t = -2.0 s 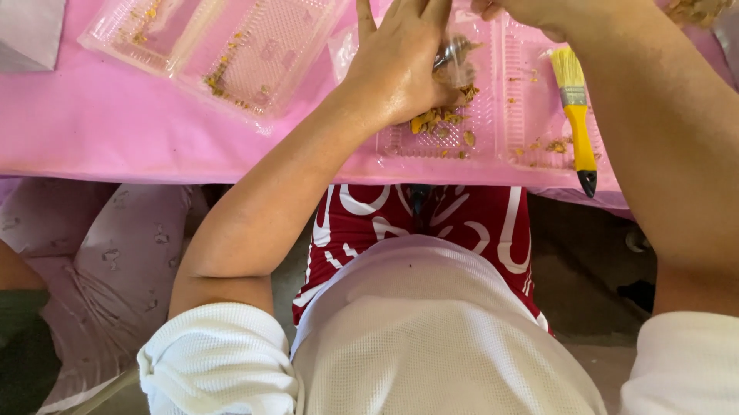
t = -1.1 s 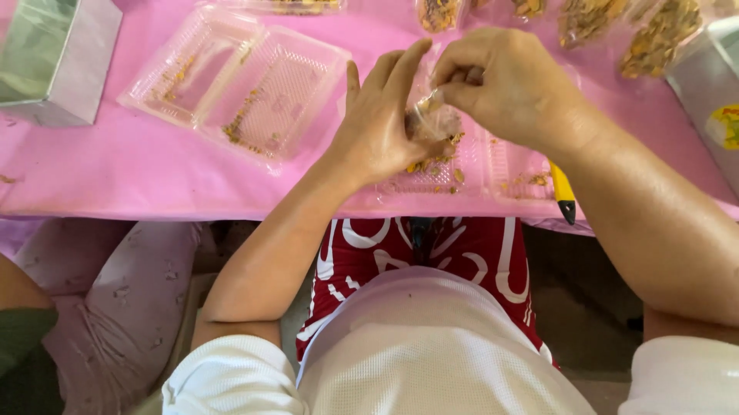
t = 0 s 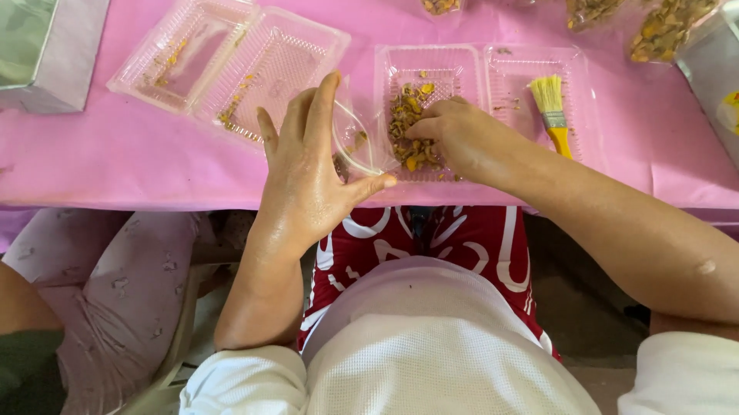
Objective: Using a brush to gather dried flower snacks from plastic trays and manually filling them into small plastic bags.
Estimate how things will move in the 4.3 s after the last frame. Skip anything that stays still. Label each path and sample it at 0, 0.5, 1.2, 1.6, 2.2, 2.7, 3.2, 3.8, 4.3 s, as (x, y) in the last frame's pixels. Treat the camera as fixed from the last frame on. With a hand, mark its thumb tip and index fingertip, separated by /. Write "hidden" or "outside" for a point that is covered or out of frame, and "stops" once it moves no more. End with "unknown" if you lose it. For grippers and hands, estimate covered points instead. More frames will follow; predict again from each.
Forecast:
small clear plastic zip bag: (352, 144) (393, 120) (427, 112) (424, 109) (412, 116) (368, 129) (380, 146) (406, 131) (421, 126)
dried yellow-brown flower snack pieces: (413, 129) (442, 84) (450, 71) (431, 92) (444, 151) (420, 110) (414, 123) (426, 91) (428, 100)
left hand: (394, 185)/(335, 74) (413, 151)/(365, 57) (427, 149)/(405, 52) (443, 135)/(399, 47) (437, 146)/(389, 47) (409, 169)/(337, 55) (405, 188)/(351, 75) (416, 164)/(374, 65) (440, 159)/(393, 60)
right hand: (459, 140)/(411, 133) (447, 98)/(425, 74) (451, 101)/(439, 58) (461, 94)/(435, 45) (450, 76)/(425, 55) (396, 178)/(379, 142) (406, 176)/(407, 158) (434, 94)/(422, 81) (433, 96)/(421, 86)

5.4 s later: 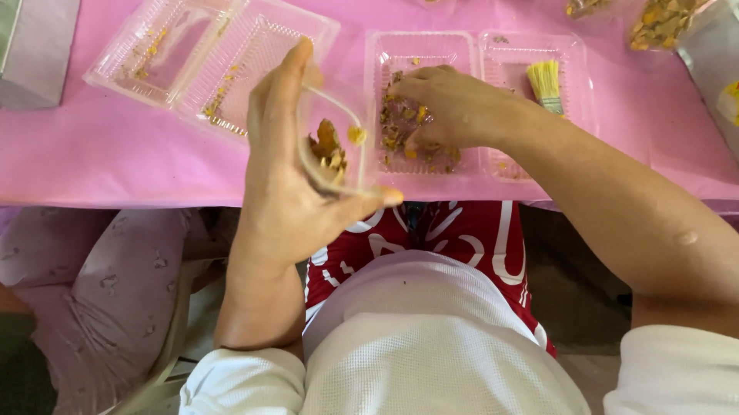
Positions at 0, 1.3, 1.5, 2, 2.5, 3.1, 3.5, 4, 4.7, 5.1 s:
small clear plastic zip bag: (335, 144) (399, 198) (390, 169) (402, 135) (400, 133) (335, 224) (313, 244) (347, 219) (347, 218) (367, 181)
dried yellow-brown flower snack pieces: (404, 121) (404, 140) (413, 140) (419, 95) (428, 158) (428, 158) (428, 158) (428, 158) (428, 158) (413, 147)
left hand: (401, 201)/(297, 53) (424, 244)/(379, 143) (420, 212)/(357, 116) (429, 163)/(367, 80) (446, 161)/(361, 80) (394, 273)/(323, 147) (357, 339)/(296, 157) (391, 274)/(361, 160) (399, 285)/(331, 139) (399, 221)/(347, 133)
right hand: (415, 147)/(392, 93) (420, 174)/(402, 162) (420, 143)/(402, 142) (408, 106)/(397, 83) (426, 110)/(396, 82) (491, 194)/(484, 160) (492, 188)/(492, 156) (398, 243)/(406, 183) (396, 277)/(391, 151) (434, 151)/(416, 126)

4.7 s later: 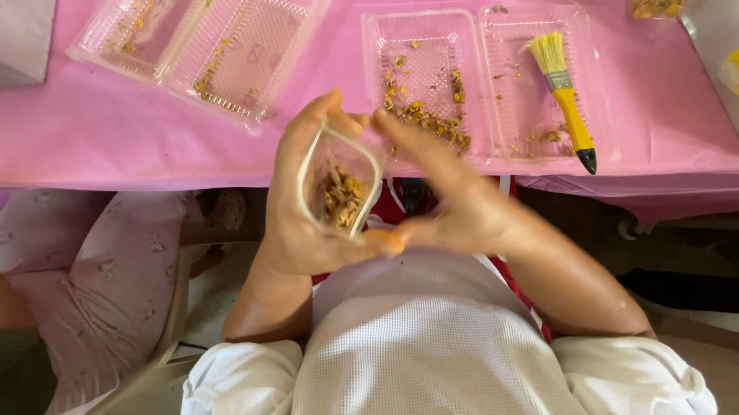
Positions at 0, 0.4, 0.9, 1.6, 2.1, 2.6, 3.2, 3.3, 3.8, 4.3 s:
small clear plastic zip bag: (341, 182) (363, 152) (373, 148) (391, 112) (415, 88) (358, 104) (299, 138) (306, 125) (318, 114) (321, 120)
dried yellow-brown flower snack pieces: (427, 121) (410, 117) (405, 99) (424, 86) (421, 59) (432, 128) (432, 128) (432, 128) (437, 129) (428, 136)
left hand: (395, 251)/(323, 98) (396, 194)/(341, 102) (404, 192)/(350, 106) (424, 152)/(353, 54) (441, 121)/(376, 28) (423, 157)/(319, 30) (386, 176)/(237, 60) (385, 165)/(251, 48) (383, 150)/(278, 50) (378, 152)/(280, 57)
right hand: (393, 246)/(386, 116) (432, 122)/(413, 97) (399, 123)/(380, 94) (413, 94)/(404, 85) (437, 67)/(412, 33) (476, 55)/(487, 54) (453, 128)/(430, 128) (461, 127)/(416, 128) (457, 128)/(426, 140) (459, 129)/(431, 150)

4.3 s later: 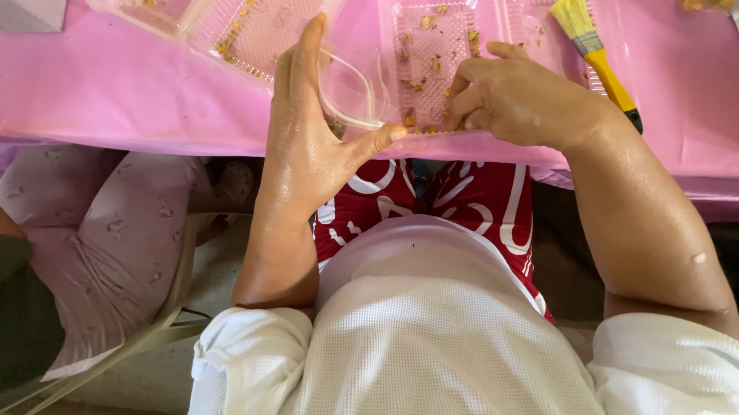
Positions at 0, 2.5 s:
small clear plastic zip bag: (350, 92) (385, 95)
dried yellow-brown flower snack pieces: (455, 119) (483, 108)
left hand: (404, 131)/(315, 21) (450, 132)/(350, 21)
right hand: (485, 115)/(454, 135) (476, 34)/(482, 48)

